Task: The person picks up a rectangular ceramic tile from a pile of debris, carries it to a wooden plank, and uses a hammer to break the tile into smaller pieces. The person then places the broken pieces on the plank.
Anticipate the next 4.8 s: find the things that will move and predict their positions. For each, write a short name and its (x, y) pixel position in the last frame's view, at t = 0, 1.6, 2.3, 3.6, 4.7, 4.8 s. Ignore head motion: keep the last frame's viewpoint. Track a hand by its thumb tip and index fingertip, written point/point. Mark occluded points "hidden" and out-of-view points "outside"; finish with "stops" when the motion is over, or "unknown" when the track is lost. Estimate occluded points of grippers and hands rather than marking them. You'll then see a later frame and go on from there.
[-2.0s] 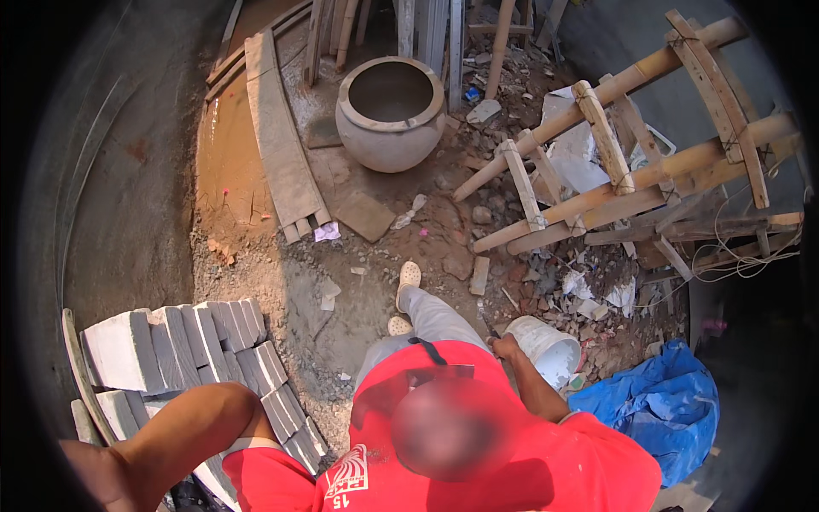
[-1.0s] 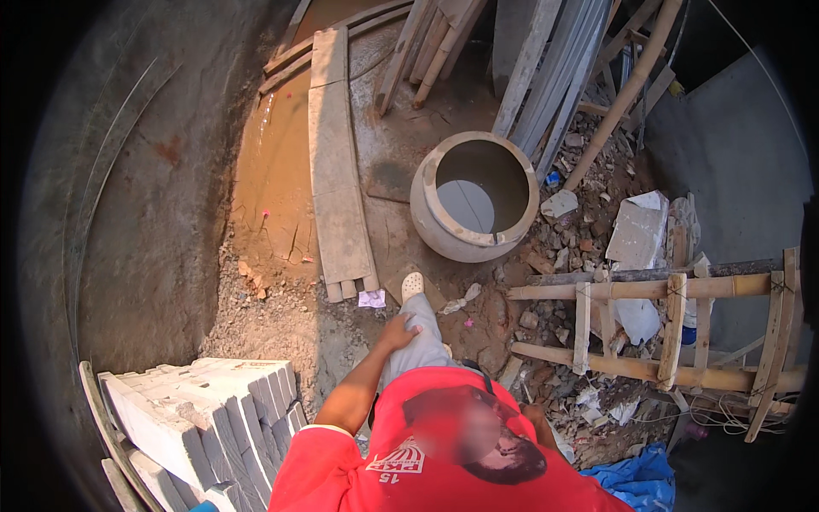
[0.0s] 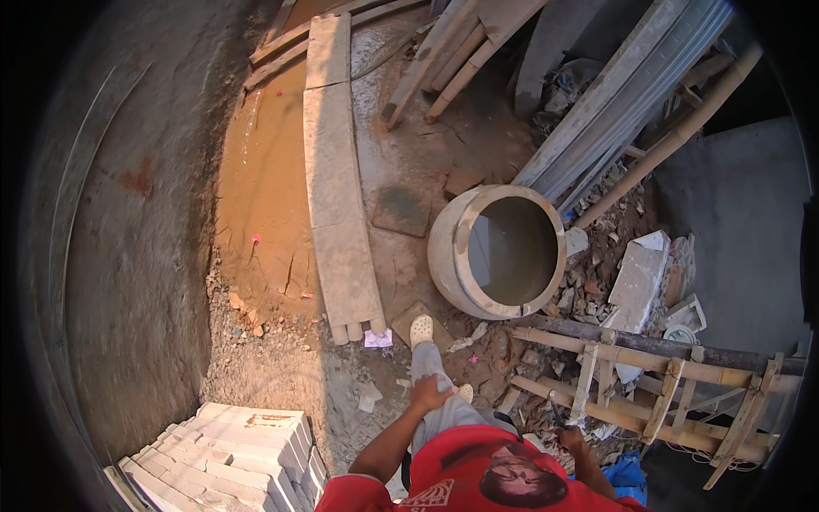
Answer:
claw hammer with black grip: (558, 422) hidden (410, 127) (389, 5) outside outside
left hand: (456, 392)/(439, 379) (267, 200)/(270, 202) (251, 175)/(253, 178) outside outside outside
right hand: (552, 433)/(551, 436) (451, 306)/(459, 308) (411, 136)/(413, 143) (383, 5)/(382, 12) outside outside

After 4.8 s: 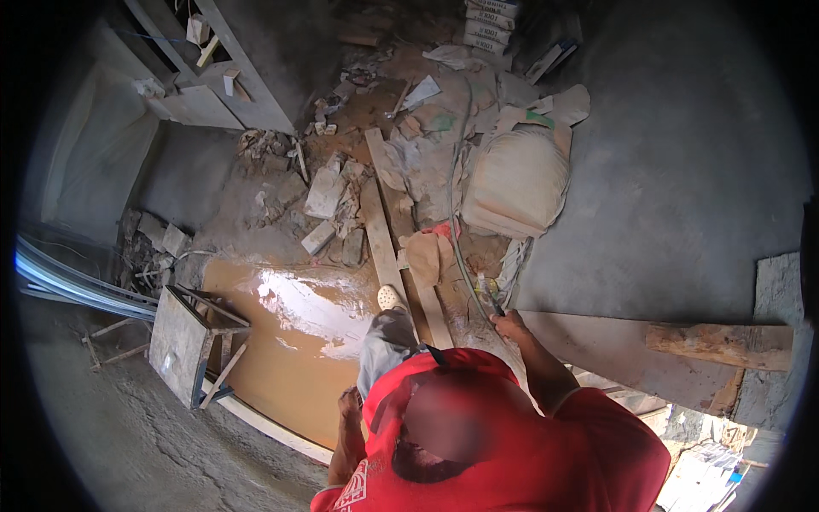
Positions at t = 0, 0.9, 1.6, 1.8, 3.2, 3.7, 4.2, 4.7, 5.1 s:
claw hammer with black grip: (493, 303) (455, 227) (363, 66) (358, 78) (393, 47) (371, 15) (384, 6) outside outside
left hand: (356, 383)/(356, 390) (304, 226)/(300, 234) (360, 65)/(368, 72) (350, 63)/(357, 66) (390, 41)/(392, 47) (377, 12)/(377, 16) (403, 16)/(402, 18) outside outside
right hand: (490, 316)/(498, 326) (447, 246)/(446, 251) (369, 57)/(372, 60) (391, 55)/(394, 54) (456, 19)/(456, 22) outside outside outside outside

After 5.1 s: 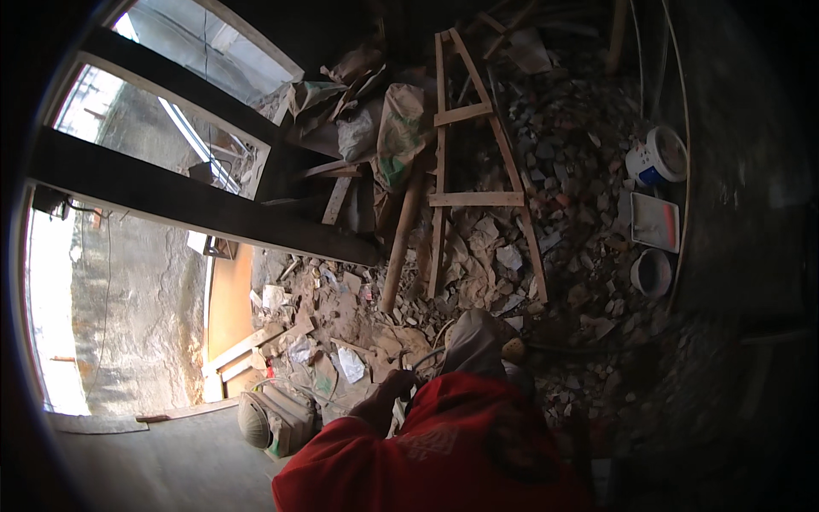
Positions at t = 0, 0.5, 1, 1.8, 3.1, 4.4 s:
claw hammer with black grip: (421, 362) (445, 310) (522, 262) (662, 213) (639, 227) (443, 213)
left hand: (414, 386)/(411, 387) (449, 332)/(447, 329) (511, 283)/(510, 276) (511, 221)/(508, 236) (476, 343)/(482, 348) (208, 241)/(194, 252)
right hand: (556, 422)/(553, 423) (571, 365)/(569, 365) (519, 273)/(512, 275) (664, 194)/(657, 202) (620, 206)/(625, 218) (428, 212)/(434, 220)

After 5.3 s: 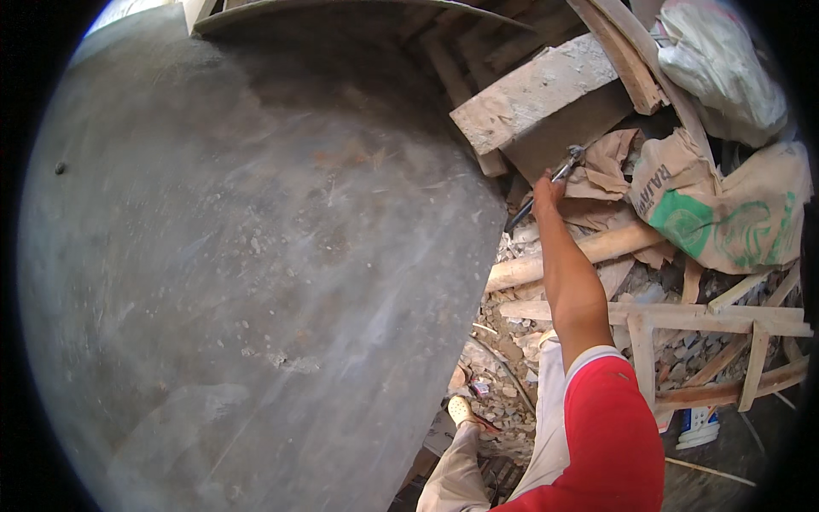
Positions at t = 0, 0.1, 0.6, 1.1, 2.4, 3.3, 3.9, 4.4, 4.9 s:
claw hammer with black grip: (545, 188) (547, 192) (599, 226) (620, 258) (577, 447) (413, 492) (314, 395) (189, 277) (116, 190)
rectangular whitish tile-like board: (567, 131) (565, 134) (592, 147) (608, 166) (546, 418) (306, 455) (206, 338) (136, 233) (95, 172)
left hand: (176, 485)/outside (173, 482)/outside (172, 478)/(161, 510) (168, 481)/(157, 511) outside outside/(318, 499) (216, 402)/(226, 392) (161, 277)/(176, 265) (127, 181)/(147, 166)
right hand: (547, 168)/(555, 172) (544, 172)/(549, 179) (599, 202)/(596, 209) (620, 229)/(616, 231) (586, 424)/(587, 417) (384, 468)/(382, 466) (290, 370)/(289, 365) (179, 248)/(180, 260) (116, 178)/(117, 189)

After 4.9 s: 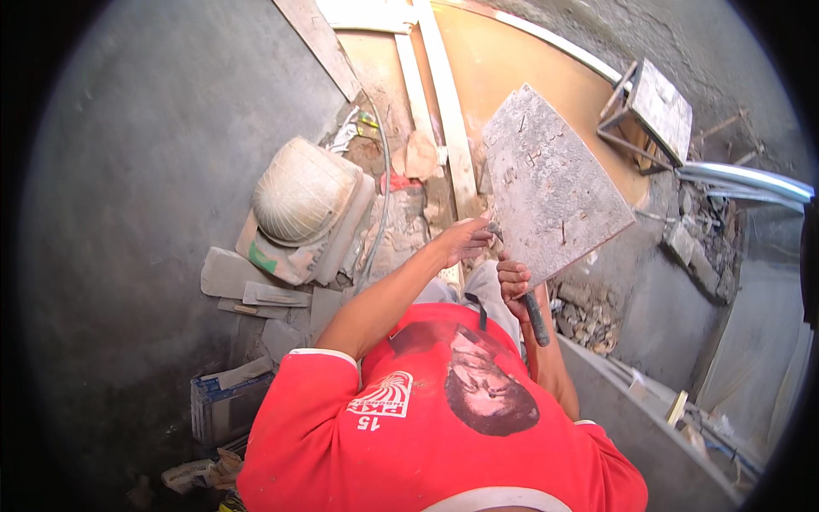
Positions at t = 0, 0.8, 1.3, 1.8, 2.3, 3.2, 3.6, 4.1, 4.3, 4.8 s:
claw hammer with black grip: (522, 288) (500, 86) (493, 7) outside outside outside outside outside outside outside
rectangular whitish tile-like board: (550, 189) (465, 20) outside outside outside outside outside outside outside (174, 9)
left hand: (488, 214)/(488, 226) (438, 25)/(440, 26) outside outside outside outside outside outside outside (183, 3)/(181, 9)
right hand: (526, 257)/(509, 254) (479, 55)/(460, 64) (484, 6)/(483, 9) outside outside outside outside outside outside outside

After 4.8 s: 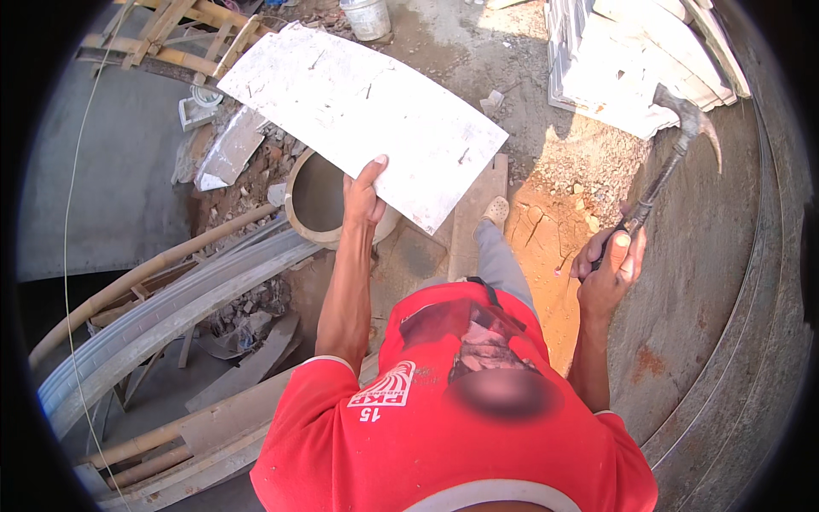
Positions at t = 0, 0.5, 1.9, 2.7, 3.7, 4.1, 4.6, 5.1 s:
claw hammer with black grip: (655, 186) (568, 29) outside outside outside outside outside outside
rectangular whitish tile-like board: (366, 118) (378, 29) outside outside outside outside outside outside
left hand: (384, 159)/(378, 142) (402, 59)/(395, 54) outside outside outside outside outside outside
right hand: (621, 234)/(616, 212) (581, 65)/(570, 65) outside outside outside outside outside outside

